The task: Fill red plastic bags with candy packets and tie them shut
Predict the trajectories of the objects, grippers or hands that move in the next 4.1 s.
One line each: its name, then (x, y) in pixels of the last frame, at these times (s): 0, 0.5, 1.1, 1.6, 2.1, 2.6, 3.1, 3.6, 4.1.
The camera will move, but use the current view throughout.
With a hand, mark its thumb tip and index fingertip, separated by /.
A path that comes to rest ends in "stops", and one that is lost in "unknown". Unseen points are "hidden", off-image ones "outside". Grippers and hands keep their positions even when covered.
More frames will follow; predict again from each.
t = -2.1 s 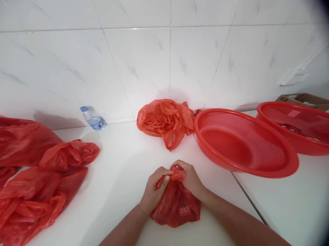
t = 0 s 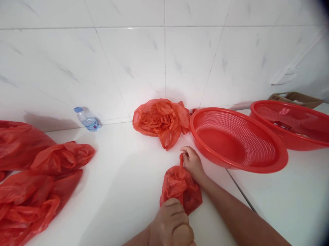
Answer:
small filled red plastic bag: (181, 189) (190, 185) (156, 187) (81, 176) stops
left hand: (196, 238)/(187, 242) (195, 216)/(185, 177) (150, 193)/(149, 191) (86, 192)/(78, 176) (101, 184)/(95, 177) (102, 186)/(97, 178) (100, 189)/(98, 182) (99, 190)/(98, 182) (126, 188)/(128, 178)
right hand: (184, 154)/(180, 151) (182, 153)/(181, 152) (181, 157)/(180, 156) (181, 156)/(179, 157) (182, 156)/(179, 157) (183, 158)/(179, 157) (180, 168)/(173, 165) (178, 157)/(176, 148) (172, 134)/(182, 121)

